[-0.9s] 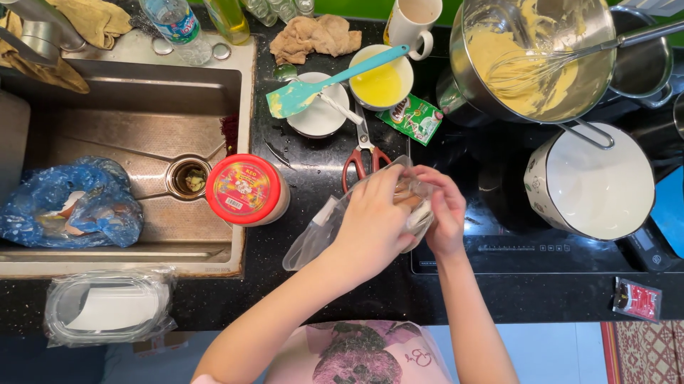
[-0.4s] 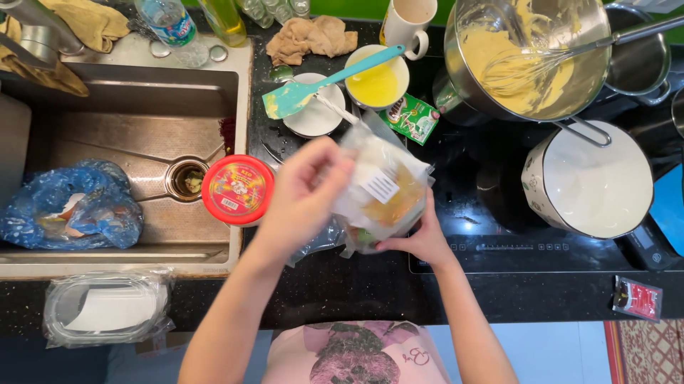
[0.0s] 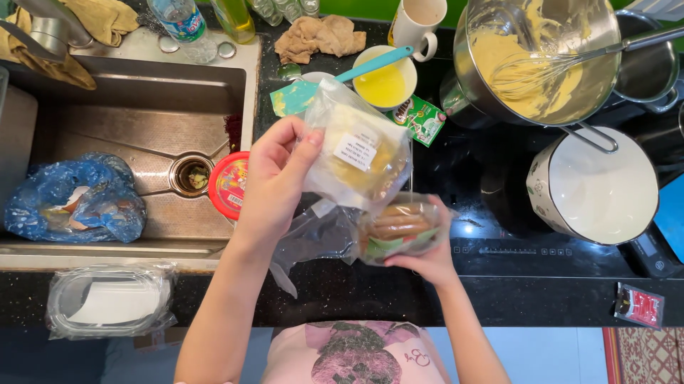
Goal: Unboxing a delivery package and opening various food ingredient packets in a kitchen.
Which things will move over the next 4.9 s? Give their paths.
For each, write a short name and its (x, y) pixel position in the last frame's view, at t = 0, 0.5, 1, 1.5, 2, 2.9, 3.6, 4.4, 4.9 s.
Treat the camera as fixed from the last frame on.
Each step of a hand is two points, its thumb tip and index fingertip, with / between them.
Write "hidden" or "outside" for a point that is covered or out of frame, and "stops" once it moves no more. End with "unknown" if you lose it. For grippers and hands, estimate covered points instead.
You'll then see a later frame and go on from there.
clear plastic bag of ladyfinger biscuits: (398, 229) (396, 245) (397, 244) (397, 244) (409, 251) (404, 229) (399, 251) (399, 262) (391, 255)
clear packet of white and brown powder: (358, 151) (384, 163) (392, 150) (395, 147) (367, 135) stops
small packet of green powder: hidden hidden hidden hidden hidden hidden (369, 254) (374, 175) (345, 173)
left hand: (317, 136)/(314, 148) (385, 133)/(371, 139) (410, 128)/(383, 130) (382, 138)/(397, 108) (391, 267)/(404, 227) (389, 236)/(396, 213) (386, 254)/(389, 231) (375, 281)/(383, 247) (370, 242)/(377, 230)
right hand: (388, 263)/(429, 198) (385, 285)/(436, 218) (382, 282)/(431, 225) (380, 282)/(430, 226) (407, 317)/(460, 232) (401, 265)/(398, 263) (448, 271)/(440, 253) (439, 178)/(437, 165) (404, 159)/(406, 144)

